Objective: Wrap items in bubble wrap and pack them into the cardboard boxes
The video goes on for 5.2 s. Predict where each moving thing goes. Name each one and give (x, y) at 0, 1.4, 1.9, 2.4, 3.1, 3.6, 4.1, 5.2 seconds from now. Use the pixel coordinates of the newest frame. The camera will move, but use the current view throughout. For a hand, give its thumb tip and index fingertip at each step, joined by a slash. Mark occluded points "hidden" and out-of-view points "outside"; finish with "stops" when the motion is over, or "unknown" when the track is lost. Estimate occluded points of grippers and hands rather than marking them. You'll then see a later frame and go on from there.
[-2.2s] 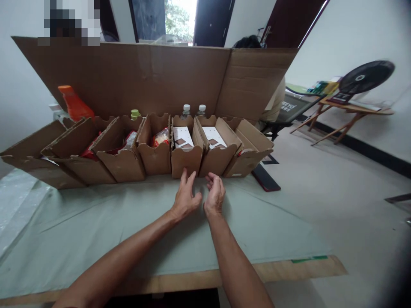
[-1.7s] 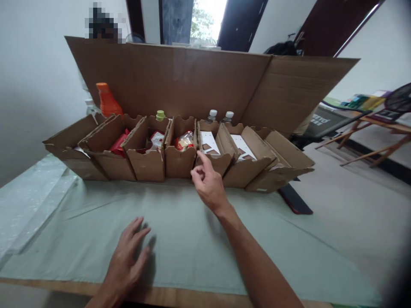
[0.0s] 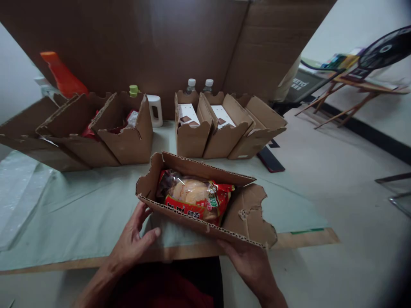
cardboard box with red cracker packet: (202, 201) (207, 150) stops
bubble wrap sheet: hidden outside outside outside (152, 204) (163, 203) (160, 204) (143, 221)
left hand: (159, 223)/(153, 192) (72, 218)/(77, 209) outside (15, 203)/(28, 203) (130, 220)/(141, 219) (161, 211)/(161, 192) (137, 205)/(134, 197) (145, 246)/(153, 238)

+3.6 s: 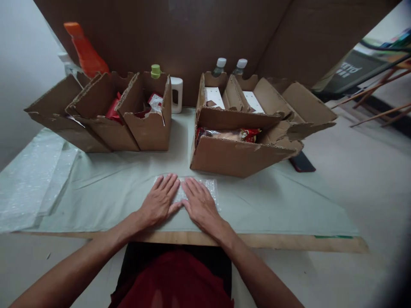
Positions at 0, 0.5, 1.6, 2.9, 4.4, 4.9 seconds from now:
cardboard box with red cracker packet: (238, 145) (238, 145) (238, 145) (238, 145) (239, 154) (239, 154)
bubble wrap sheet: (185, 193) (182, 194) (170, 210) (172, 217) hidden (277, 138)
left hand: (179, 201)/(180, 182) (157, 192)/(153, 184) (166, 232)/(174, 226) (168, 217)/(171, 209) (201, 163)/(211, 164) (202, 162)/(213, 162)
right hand: (187, 199)/(184, 183) (210, 192)/(210, 183) (194, 235)/(190, 220) (183, 220)/(180, 214) unknown

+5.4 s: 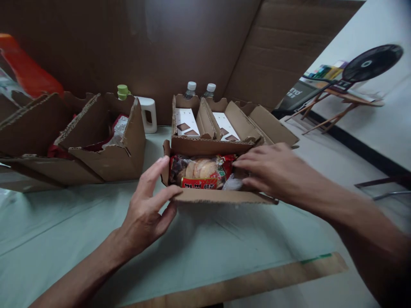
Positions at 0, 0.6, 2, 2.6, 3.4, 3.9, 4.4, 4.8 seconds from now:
cardboard box with red cracker packet: (212, 174) (215, 195) (183, 193) (182, 185) (159, 154) (154, 144) (155, 139) (149, 127)
bubble wrap sheet: (234, 183) (241, 214) hidden hidden hidden hidden hidden hidden
left hand: (171, 198)/(183, 189) (169, 226)/(157, 194) (147, 204)/(124, 181) (162, 215)/(149, 186) (137, 197)/(135, 182) (155, 210)/(151, 181) (141, 194)/(144, 185) (128, 192)/(130, 185)
right hand: (236, 172)/(239, 171) (235, 222)/(231, 206) (199, 230)/(207, 203) (196, 223)/(202, 209) (172, 187)/(176, 182) (165, 198)/(163, 189) (150, 187)/(142, 172) (129, 172)/(125, 152)

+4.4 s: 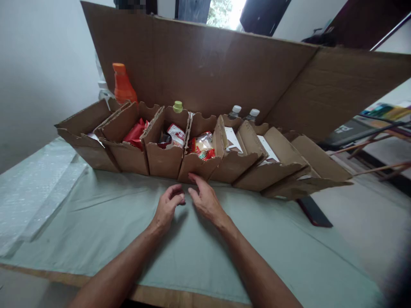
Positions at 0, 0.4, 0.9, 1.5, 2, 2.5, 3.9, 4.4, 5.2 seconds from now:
cardboard box with red cracker packet: (202, 150) (202, 136) stops
cardboard box with red and white pouches: (167, 142) (167, 142) (160, 166) (215, 256) (223, 184) (216, 194) (223, 180) stops
bubble wrap sheet: hidden hidden hidden hidden hidden hidden (12, 199) (27, 212) (200, 252)
left hand: (185, 193)/(183, 187) (174, 189)/(173, 184) (117, 221)/(118, 211) (156, 274)/(154, 262) (187, 207)/(187, 189) unknown
right hand: (190, 190)/(185, 175) (184, 172)/(182, 155) (174, 195)/(169, 199) unknown

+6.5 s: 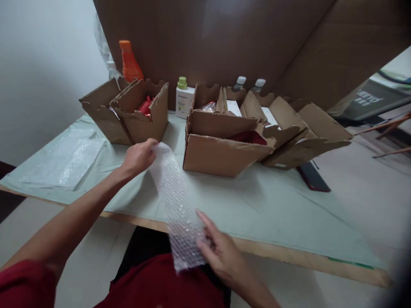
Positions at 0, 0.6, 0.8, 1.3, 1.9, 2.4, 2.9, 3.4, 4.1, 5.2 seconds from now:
bubble wrap sheet: (176, 205) (162, 183) (163, 177) (162, 177) (162, 187) (164, 190) (158, 205) (160, 209) (199, 209) (219, 146)
left hand: (151, 152)/(157, 144) (139, 237)/(153, 204) (152, 194)/(156, 187) (152, 190)/(150, 172) (155, 201)/(158, 191) (157, 195)/(159, 186) (158, 209)/(160, 210) (165, 205)/(165, 201) (194, 203)/(193, 186) (194, 159)/(207, 153)
right hand: (200, 237)/(195, 208) (179, 210)/(170, 206) (179, 206)/(181, 187) (171, 205)/(163, 199) (170, 213)/(165, 206) (168, 211)/(166, 201) (165, 213)/(164, 210) (174, 216)/(165, 211) (209, 218)/(203, 215) (228, 150)/(233, 153)

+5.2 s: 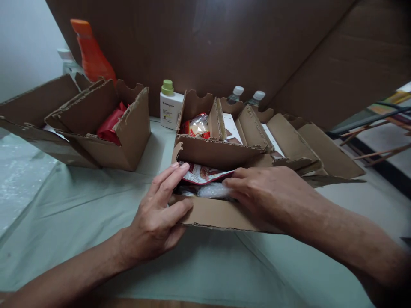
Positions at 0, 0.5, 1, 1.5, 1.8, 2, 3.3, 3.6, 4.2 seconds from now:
cardboard box with red and white pouches: (222, 184) (222, 184) (222, 183) (222, 184) (217, 181) (193, 223) (116, 196) (123, 185) (152, 133)
bubble wrap sheet: (211, 191) (199, 190) (198, 192) (217, 190) (196, 220) (183, 240) (136, 205) (142, 192) hidden
left hand: (175, 212)/(194, 209) (175, 210)/(190, 210) (176, 210)/(191, 212) (170, 201)/(155, 162) (189, 205)/(178, 176) (149, 251)/(146, 226) (125, 285)/(88, 257) (131, 276)/(99, 248) (159, 188)/(149, 157)
right hand: (223, 192)/(229, 195) (213, 185)/(208, 188) (220, 185)/(209, 189) (316, 207)/(305, 200) (235, 211)/(234, 199) (220, 253)/(219, 223) unknown

